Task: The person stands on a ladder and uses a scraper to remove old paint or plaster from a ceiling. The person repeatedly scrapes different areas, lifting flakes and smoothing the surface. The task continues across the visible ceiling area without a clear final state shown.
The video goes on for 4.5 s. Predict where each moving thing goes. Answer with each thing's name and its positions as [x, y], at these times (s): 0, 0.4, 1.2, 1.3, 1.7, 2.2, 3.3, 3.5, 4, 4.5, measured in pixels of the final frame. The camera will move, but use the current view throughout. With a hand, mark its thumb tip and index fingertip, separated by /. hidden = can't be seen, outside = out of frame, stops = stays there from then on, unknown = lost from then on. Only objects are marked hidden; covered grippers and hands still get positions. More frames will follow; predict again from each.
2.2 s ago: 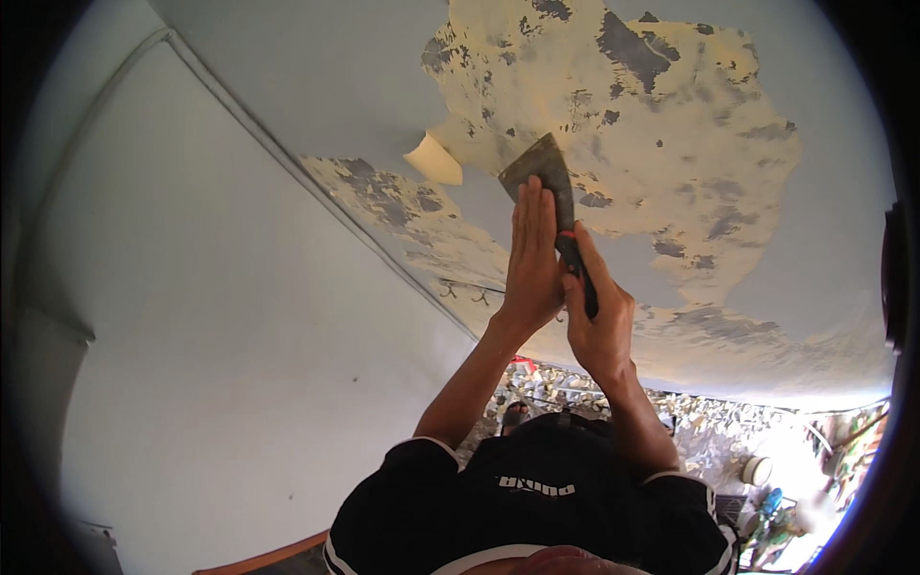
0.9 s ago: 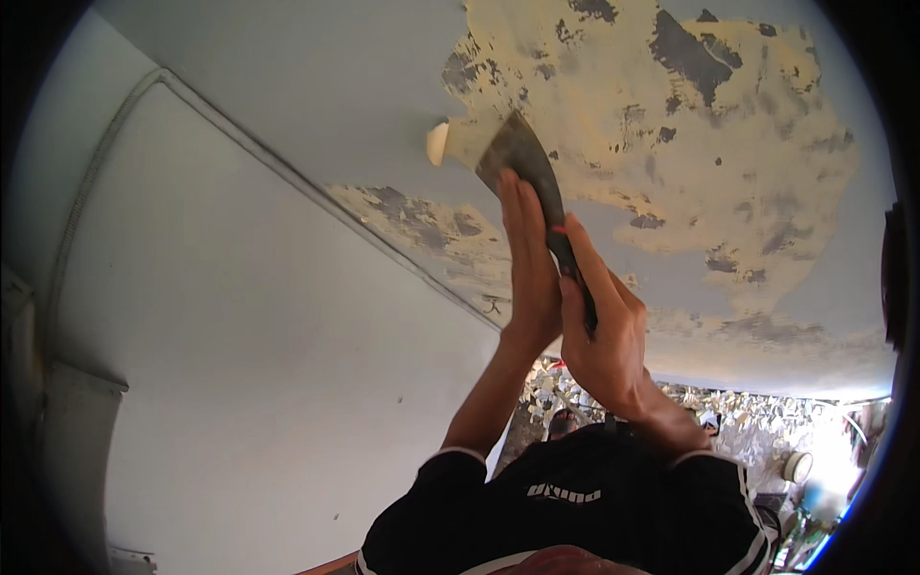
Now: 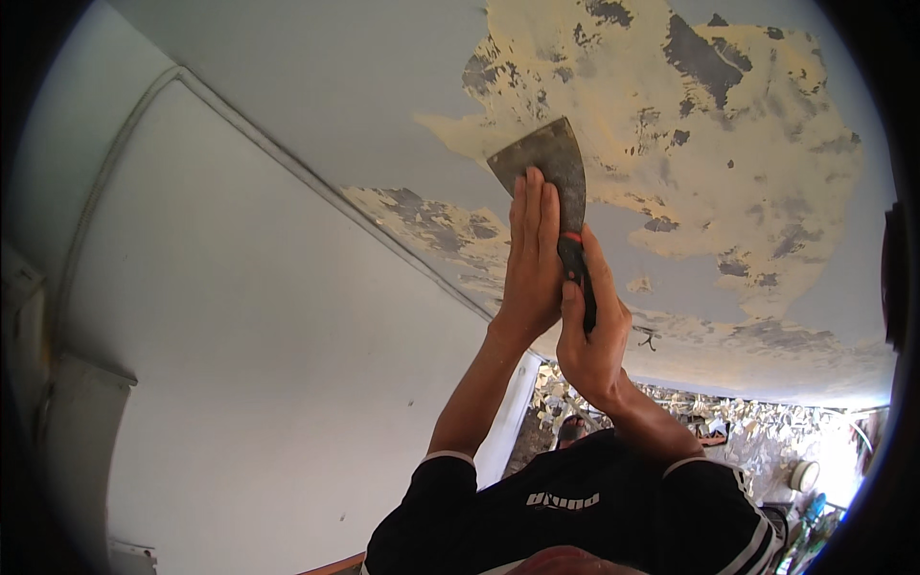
metal paint scraper with black and red handle: [568, 206] [563, 178] [519, 129] [535, 139] [583, 203] [562, 148] [561, 154] [524, 166] [511, 171] [496, 163]
left hand: [580, 232]/[543, 172] [580, 216]/[537, 151] [563, 172]/[477, 98] [576, 188]/[499, 112] [652, 252]/[562, 198] [617, 218]/[538, 155] [611, 230]/[549, 159] [588, 221]/[514, 168] [565, 220]/[495, 175] [558, 233]/[494, 173]
right hand: [571, 270]/[584, 213] [566, 256]/[580, 194] [550, 219]/[550, 153] [561, 220]/[557, 159] [651, 270]/[616, 220] [610, 196]/[566, 155] [580, 199]/[540, 164] [565, 204]/[532, 173] [554, 208]/[521, 179] [526, 199]/[491, 170]

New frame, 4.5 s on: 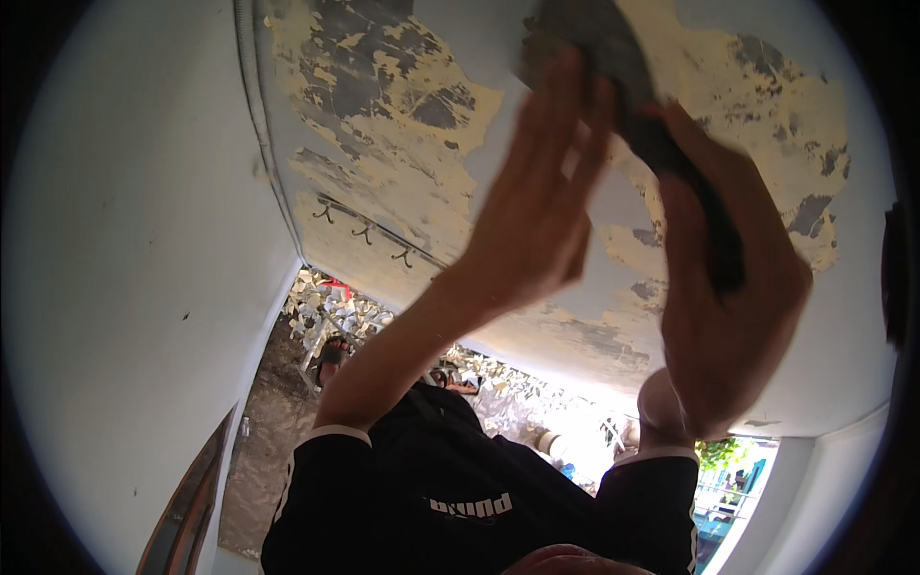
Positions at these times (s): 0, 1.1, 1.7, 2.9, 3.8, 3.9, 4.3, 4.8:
metal paint scraper with black and red handle: [632, 89] [517, 49] [604, 182] [384, 142] [382, 143] [380, 139] [405, 149] [408, 158]
left hand: [568, 190]/[603, 88] [555, 147]/[539, 53] [549, 230]/[590, 174] [401, 98]/[381, 108] [391, 96]/[375, 111] [393, 91]/[375, 109] [413, 97]/[400, 119] [411, 118]/[401, 143]
right hand: [686, 180]/[676, 113] [599, 128]/[573, 80] [574, 252]/[576, 222] [373, 169]/[314, 176] [373, 161]/[318, 189] [371, 161]/[317, 192] [404, 164]/[355, 197] [400, 188]/[354, 212]

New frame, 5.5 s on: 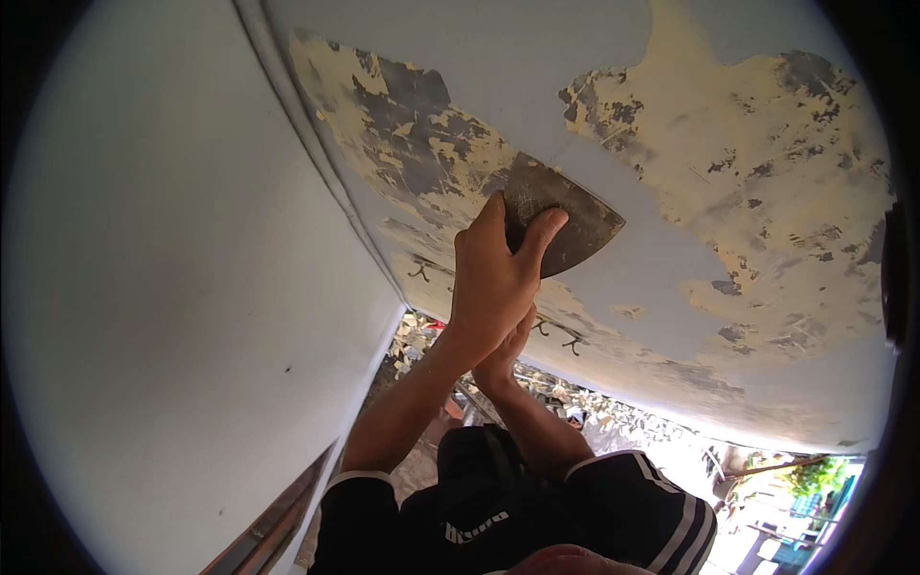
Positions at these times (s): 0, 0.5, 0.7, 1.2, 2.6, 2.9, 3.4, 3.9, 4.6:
metal paint scraper with black and red handle: [546, 241] [565, 246] [574, 251] [581, 259] [609, 241] [598, 257] [605, 247] [608, 234] [634, 257]
left hand: [559, 210]/[534, 222] [574, 219]/[544, 234] [554, 223]/[557, 236] [564, 221]/[571, 240] [590, 196]/[597, 221] [586, 210]/[591, 233] [594, 191]/[598, 218] [592, 185]/[597, 224] [617, 216]/[611, 228]
right hand: [491, 292]/[492, 283] [503, 308]/[515, 288] [554, 285]/[509, 273] [567, 291]/[522, 276] [579, 289]/[536, 272] [573, 299]/[532, 283] [578, 285]/[533, 267] [569, 290]/[523, 272] [630, 299]/[599, 298]

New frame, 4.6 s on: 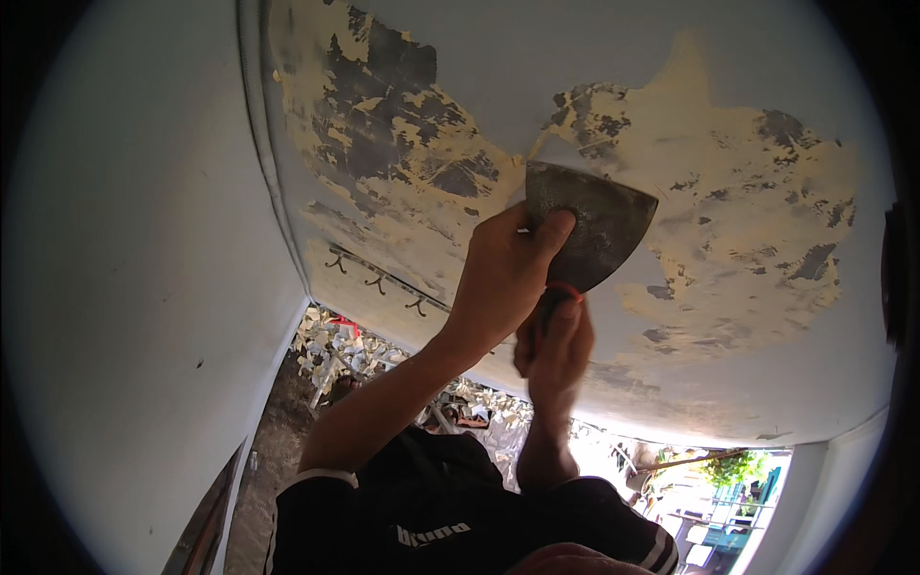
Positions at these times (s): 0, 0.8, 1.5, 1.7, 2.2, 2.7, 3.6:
metal paint scraper with black and red handle: [578, 256] [592, 230] [572, 224] [578, 248] [564, 182] [649, 211] [629, 240]
left hand: [569, 215]/[555, 227] [641, 268]/[623, 193] [627, 265]/[614, 180] [634, 266]/[615, 185] [627, 218]/[623, 131] [717, 251]/[714, 163] [668, 269]/[688, 195]
right hand: [574, 295]/[537, 293] [596, 334]/[612, 272] [571, 321]/[594, 265] [574, 320]/[597, 266] [555, 285]/[584, 226] [641, 304]/[668, 250] [615, 329]/[643, 275]

